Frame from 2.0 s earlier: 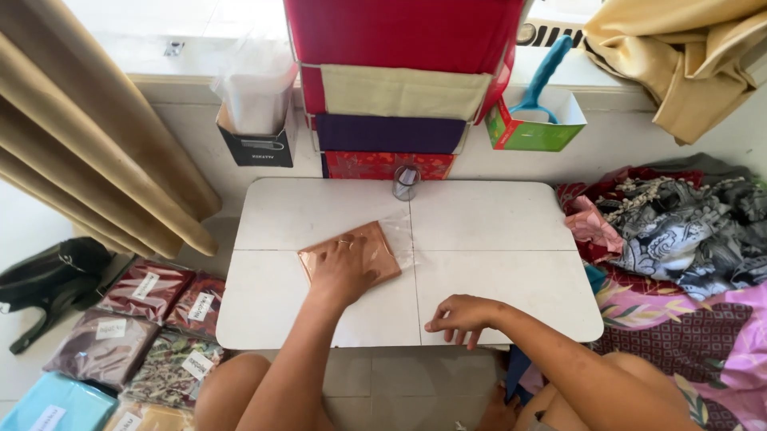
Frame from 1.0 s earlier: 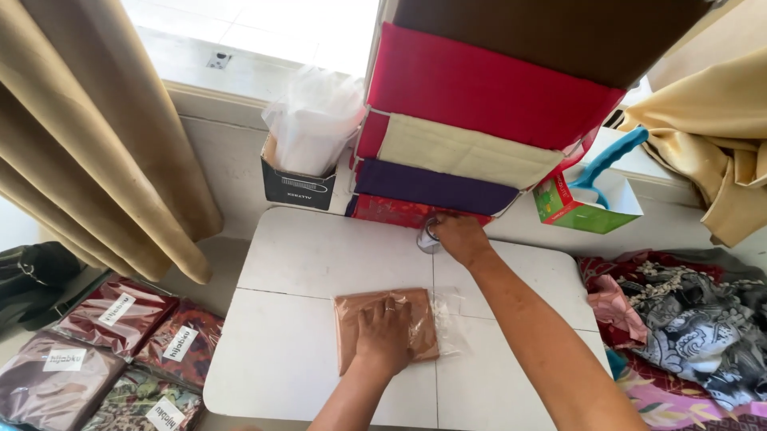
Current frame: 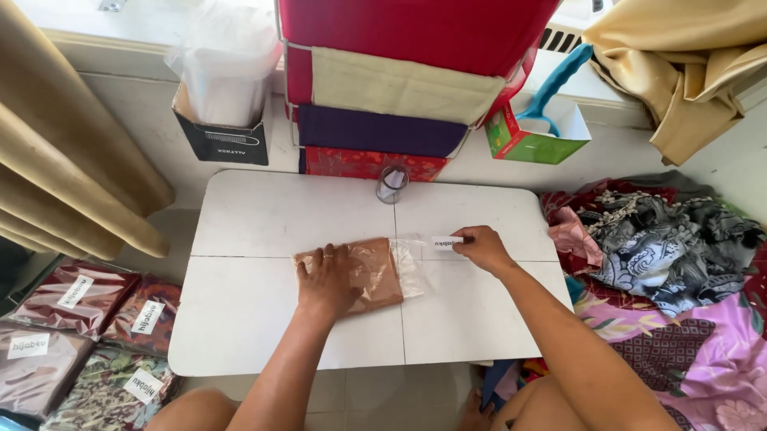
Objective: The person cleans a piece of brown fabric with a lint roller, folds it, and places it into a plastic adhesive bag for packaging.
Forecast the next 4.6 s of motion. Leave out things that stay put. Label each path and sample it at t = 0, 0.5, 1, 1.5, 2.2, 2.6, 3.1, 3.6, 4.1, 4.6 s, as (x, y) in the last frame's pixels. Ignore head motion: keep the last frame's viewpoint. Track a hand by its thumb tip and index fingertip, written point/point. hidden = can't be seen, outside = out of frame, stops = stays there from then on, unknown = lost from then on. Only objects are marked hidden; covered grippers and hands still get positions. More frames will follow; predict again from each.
brown fabric in clear plastic bag: (354, 277) (358, 280) (356, 280) (366, 303) (365, 313) (380, 315) (405, 324) (413, 330) (421, 332) (420, 333)
white hijabku label card: (446, 243) (433, 263) (417, 264) (427, 263) (414, 278) (428, 287) (456, 290) (457, 300) (452, 303) (444, 308)
left hand: (356, 293)/(341, 247) (351, 292)/(340, 249) (352, 292)/(341, 249) (352, 295)/(333, 271) (385, 289)/(362, 282) (405, 284)/(389, 281) (436, 296)/(414, 294) (435, 297)/(414, 295) (450, 293)/(421, 297) (457, 296)/(425, 298)
right hand: (456, 249)/(454, 239) (436, 252)/(435, 241) (420, 247)/(417, 240) (424, 254)/(422, 249) (422, 278)/(419, 275) (435, 294)/(431, 285) (455, 311)/(450, 292) (463, 314)/(458, 301) (463, 312)/(463, 305) (455, 317)/(459, 317)

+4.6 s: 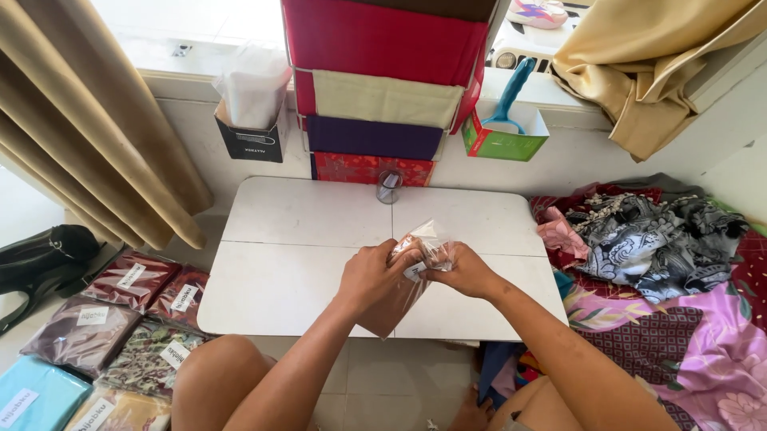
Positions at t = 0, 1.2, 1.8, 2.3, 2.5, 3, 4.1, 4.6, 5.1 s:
brown fabric in clear plastic bag: (394, 289) (396, 289) (398, 280) (397, 282) (395, 278) (408, 258) stops
white hijabku label card: (416, 271) (412, 279) (411, 280) (409, 281) (401, 277) (411, 263) (406, 264) (408, 264) (408, 270)
left hand: (419, 253)/(400, 263) (407, 289)/(397, 261) (409, 284)/(400, 265) (403, 284)/(398, 266) (395, 282)/(390, 264) (401, 268)/(397, 247) (384, 238)/(385, 236) (385, 235)/(382, 235) (378, 237)/(360, 217)
right hand: (425, 278)/(428, 278) (435, 275)/(433, 270) (448, 257)/(445, 244) (456, 273)/(450, 254) (466, 261)/(457, 252) (442, 246)/(441, 232) (444, 242)/(439, 236) (447, 236)/(444, 238) (449, 242)/(454, 223)

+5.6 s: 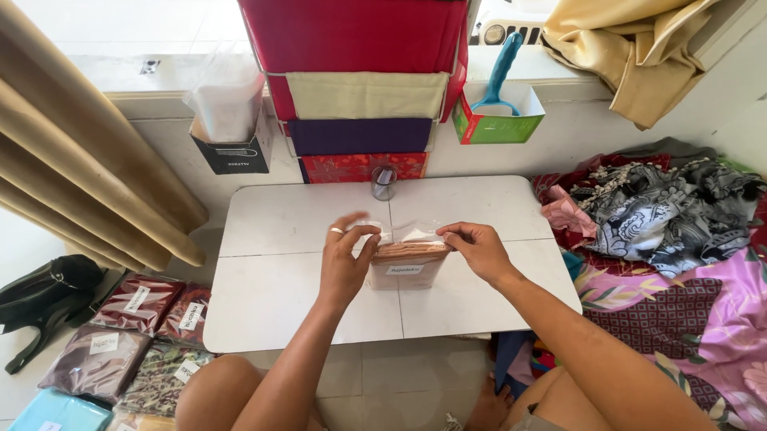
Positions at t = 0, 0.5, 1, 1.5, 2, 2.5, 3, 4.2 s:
brown fabric in clear plastic bag: (405, 263) (401, 258) (409, 273) (405, 285) (394, 285) stops
white hijabku label card: (405, 269) (401, 262) (406, 256) (395, 267) (383, 270) stops
left hand: (378, 239)/(379, 234) (381, 268)/(375, 236) (383, 255)/(371, 254) (373, 272)/(362, 273) stops
right hand: (447, 238)/(439, 232) (426, 269)/(429, 232) (430, 231)/(428, 228) (407, 245)/(420, 219) (371, 297)/(377, 255) stops

